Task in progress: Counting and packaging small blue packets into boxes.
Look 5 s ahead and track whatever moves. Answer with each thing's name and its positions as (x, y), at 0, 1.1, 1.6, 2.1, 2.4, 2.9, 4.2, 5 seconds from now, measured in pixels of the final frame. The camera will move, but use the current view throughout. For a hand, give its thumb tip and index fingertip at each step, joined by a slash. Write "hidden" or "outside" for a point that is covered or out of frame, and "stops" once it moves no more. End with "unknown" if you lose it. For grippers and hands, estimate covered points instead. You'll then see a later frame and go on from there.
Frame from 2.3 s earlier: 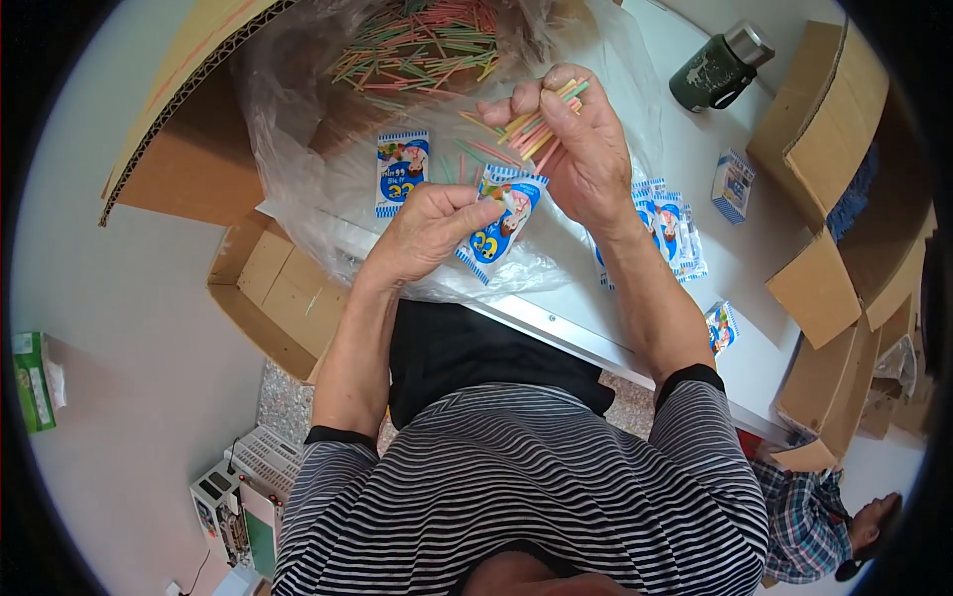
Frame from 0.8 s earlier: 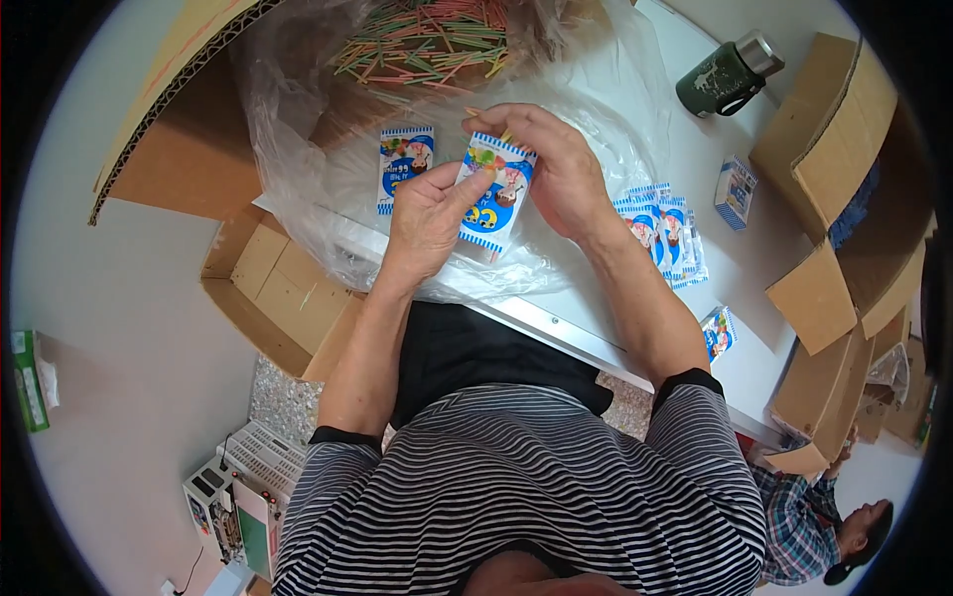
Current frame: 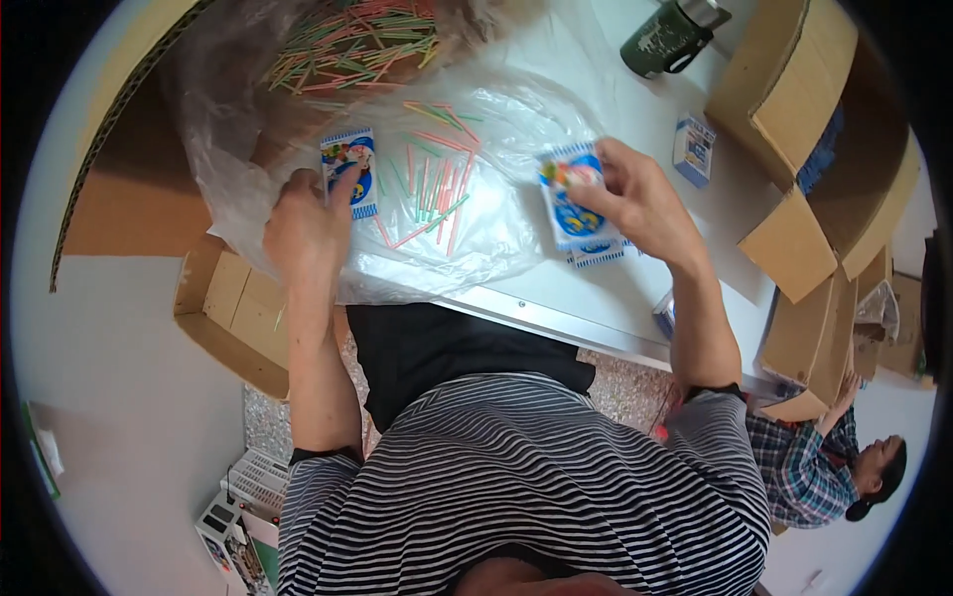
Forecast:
blue candy packet: (578, 195) (568, 226) stops
blue candy packet: (350, 173) (350, 173) (350, 173) (350, 173) (350, 173) (350, 173) (385, 154) (445, 189)
bundle of multicolored candy sticks: hidden hidden hidden (400, 19) (386, 128) (422, 103) (487, 58) (454, 109)
left hand: (351, 172)/(315, 182) (361, 183)/(338, 192) (361, 185)/(338, 192) (318, 114)/(306, 117) (342, 50)/(388, 57) (320, 133)/(316, 145) (371, 150)/(380, 154) (435, 178)/(446, 185)
right hand: (571, 191)/(576, 171) (394, 14)/(402, 2) outside (401, 27)/(414, 36) (381, 122)/(376, 150) (403, 112)/(396, 120) (482, 40)/(450, 50) (444, 105)/(418, 119)

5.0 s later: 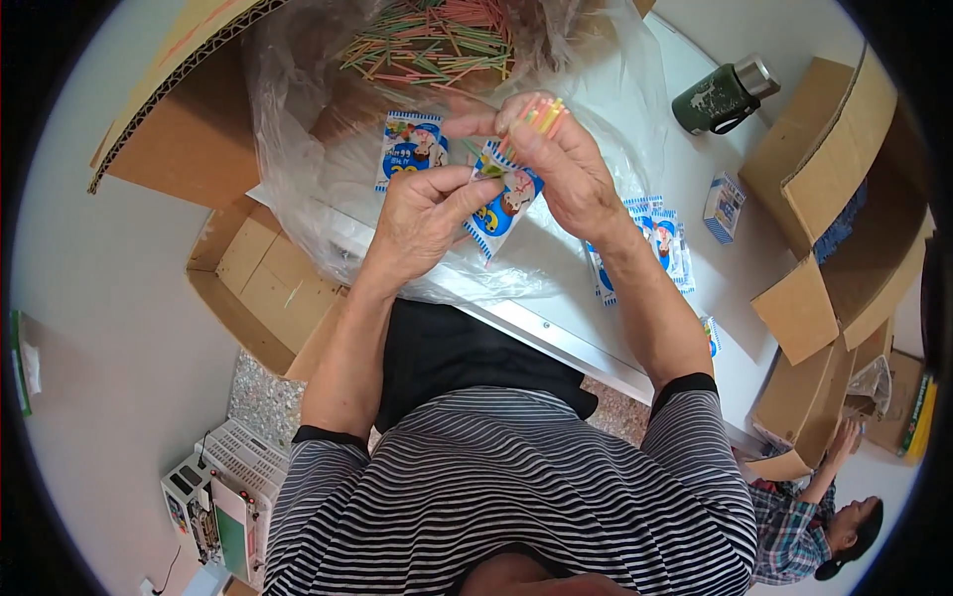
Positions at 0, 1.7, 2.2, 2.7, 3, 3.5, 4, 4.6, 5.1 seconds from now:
blue candy packet: (500, 201) (624, 258) (625, 267) hidden hidden hidden hidden hidden hidden
stack of blue candy packets: (655, 246) (646, 249) (650, 264) (673, 294) (672, 301) (687, 283) (685, 286) (677, 304) (664, 300)
left hand: (493, 189)/(501, 198) (612, 261)/(593, 231) (617, 271)/(593, 210) (643, 307)/(652, 264) (645, 307)/(662, 267) (653, 309)/(666, 255) (652, 308)/(667, 244) (653, 317)/(675, 269) (643, 311)/(647, 220)
right hand: (527, 124)/(497, 131) (638, 233)/(676, 242) (651, 273)/(661, 249) (670, 315)/(689, 274) (668, 321)/(676, 279) (677, 313)/(689, 259) (676, 319)/(693, 259) (646, 333)/(677, 257) (654, 319)/(665, 272)

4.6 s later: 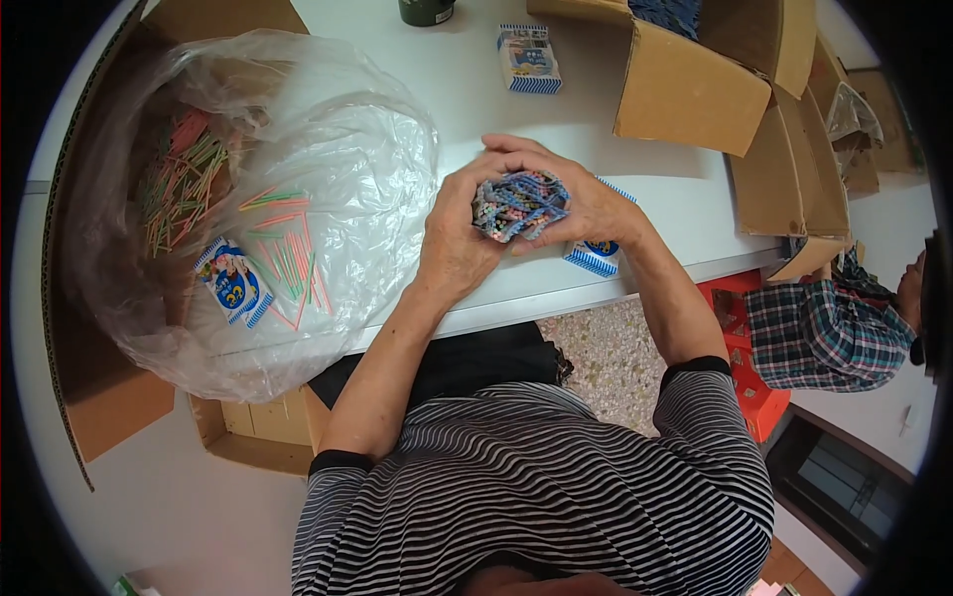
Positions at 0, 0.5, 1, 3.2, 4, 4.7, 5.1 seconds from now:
stack of blue candy packets: (521, 206) (497, 217) (650, 144) hidden hidden hidden hidden
blue candy packet: (229, 279) (229, 279) (229, 279) (229, 279) (238, 266) (216, 281) (179, 286)
left hand: (525, 228)/(501, 169) (516, 228)/(441, 145) (507, 227)/(441, 149) (414, 265)/(391, 240) (229, 276)/(230, 280) (212, 294)/(209, 290) (177, 299)/(184, 290)
right hand: (523, 253)/(493, 155) (515, 237)/(476, 188) (669, 180)/(664, 119) unknown

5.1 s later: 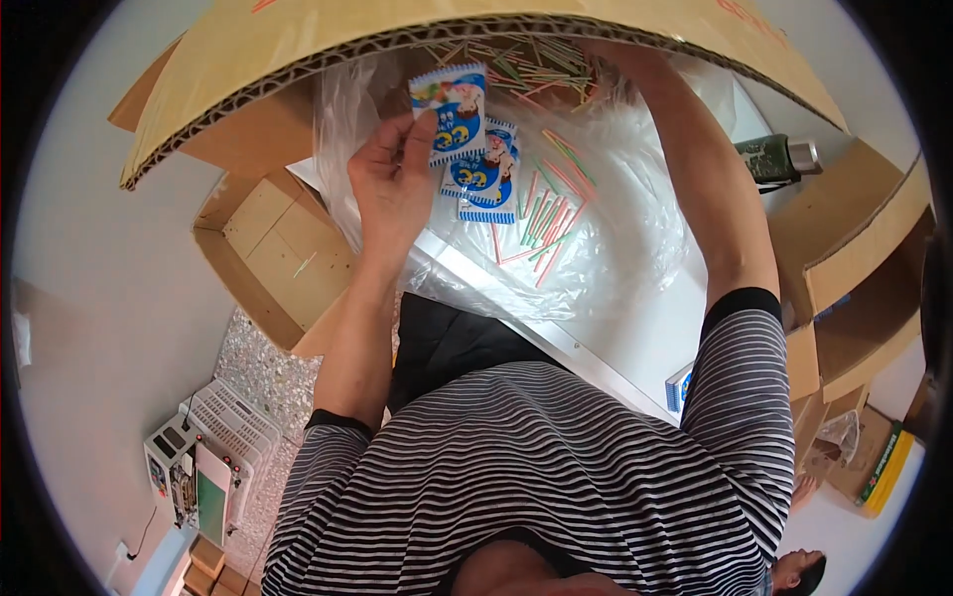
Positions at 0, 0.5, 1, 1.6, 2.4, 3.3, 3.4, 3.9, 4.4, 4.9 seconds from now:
blue candy packet: (450, 113) (590, 109) (618, 164) (535, 112) (603, 186) (601, 194) (596, 196) (619, 219) (615, 222) (610, 220)
bundle of pink candy sticks: hidden (556, 192) (558, 213) (617, 176) (694, 175) (679, 164) (678, 165) (681, 171) (667, 175) (653, 180)
left hand: (432, 118)/(437, 117) (556, 80)/(564, 84) (599, 144)/(599, 150) (494, 100)/(502, 97) (579, 174)/(576, 175) (576, 176)/(572, 175) (574, 178)/(572, 176) (593, 203)/(591, 204) stops
right hand: (554, 28)/(540, 36) (550, 156)/(528, 172) (555, 177)/(526, 195) (611, 177)/(602, 169) (705, 163)/(681, 152) (694, 152)/(667, 134) (693, 152)/(667, 136) (699, 162)/(674, 144) (688, 163)/(659, 153) (657, 171)/(629, 161)

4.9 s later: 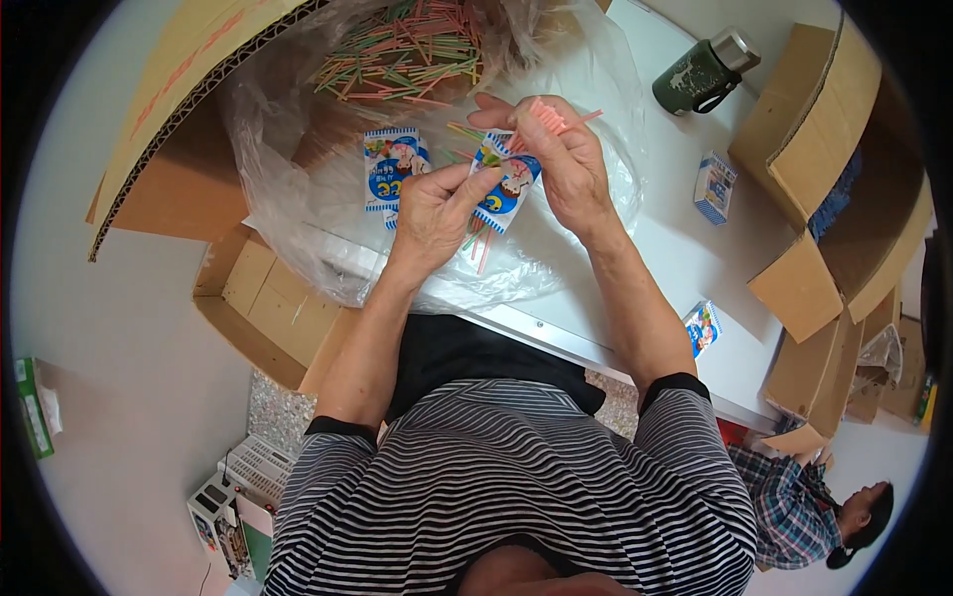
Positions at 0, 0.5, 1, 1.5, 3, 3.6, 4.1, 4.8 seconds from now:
blue candy packet: (502, 182) (487, 177) (481, 179) (468, 168) (646, 257) stops
bundle of pink candy sticks: (538, 127) (501, 134) hidden hidden hidden hidden hidden hidden
blue candy packet: (393, 167) (393, 167) (393, 167) (393, 167) (396, 155) (394, 168) (364, 149) (481, 66)
left hand: (496, 173)/(506, 174) (480, 164)/(492, 162) (474, 163)/(486, 160) (464, 164)/(475, 158) (380, 162)/(387, 163) (385, 163)/(393, 165) (360, 151)/(372, 149) (481, 69)/(482, 84)
right hand: (534, 115)/(508, 118) (518, 105)/(466, 120) (513, 111)/(488, 107) (497, 161)/(491, 145) (446, 40)/(442, 29) (515, 36)/(511, 24) (472, 33)/(474, 20) (453, 119)/(445, 139)

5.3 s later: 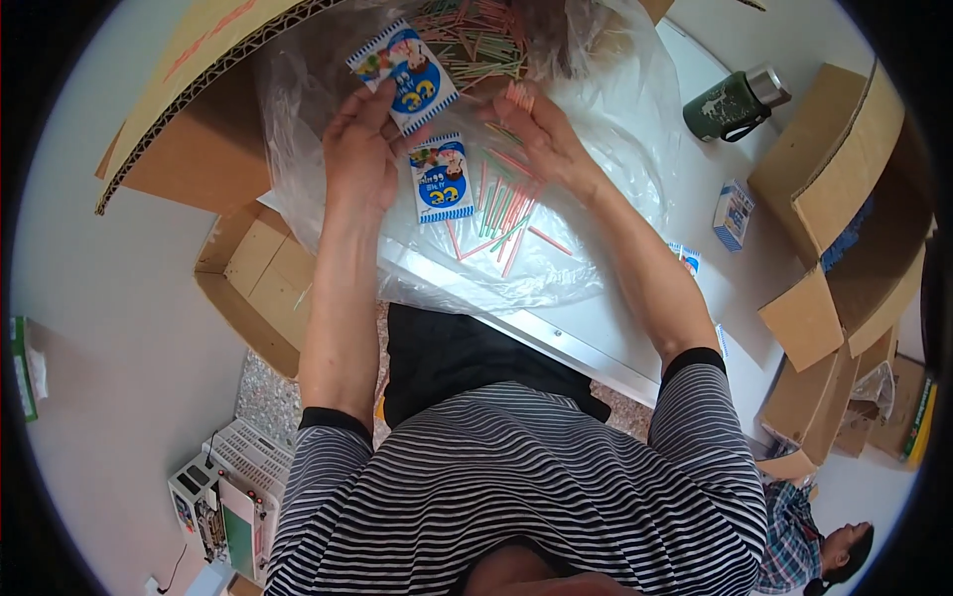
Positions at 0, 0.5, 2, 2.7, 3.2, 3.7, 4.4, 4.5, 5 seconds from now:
blue candy packet: (404, 77) (453, 127) (512, 172) (668, 253) (658, 258) stops
bundle of pink and orange candy sticks: (518, 100) (541, 107) (537, 120) hidden hidden hidden hidden hidden hidden
blue candy packet: (441, 177) (441, 177) (441, 177) (441, 177) (438, 176) (430, 172) (405, 165) stops
bundle of green candy sticks: hidden hidden hidden hidden hidden hidden (475, 16) (472, 43) (503, 169)
left hand: (380, 80)/(393, 81) (443, 119)/(451, 121) (499, 163)/(505, 155) (440, 172)/(398, 188) (426, 177)/(411, 181) (411, 172)/(407, 173) (392, 100)/(371, 95) (398, 57)/(395, 50) (509, 107)/(513, 121)
right hand: (500, 103)/(489, 105) (536, 86)/(519, 96) (557, 79)/(499, 90) (670, 229)/(675, 209) (552, 96)/(553, 72) (483, 43)/(470, 28) (484, 35)/(478, 37) (478, 51)/(469, 55) (487, 151)/(475, 174)

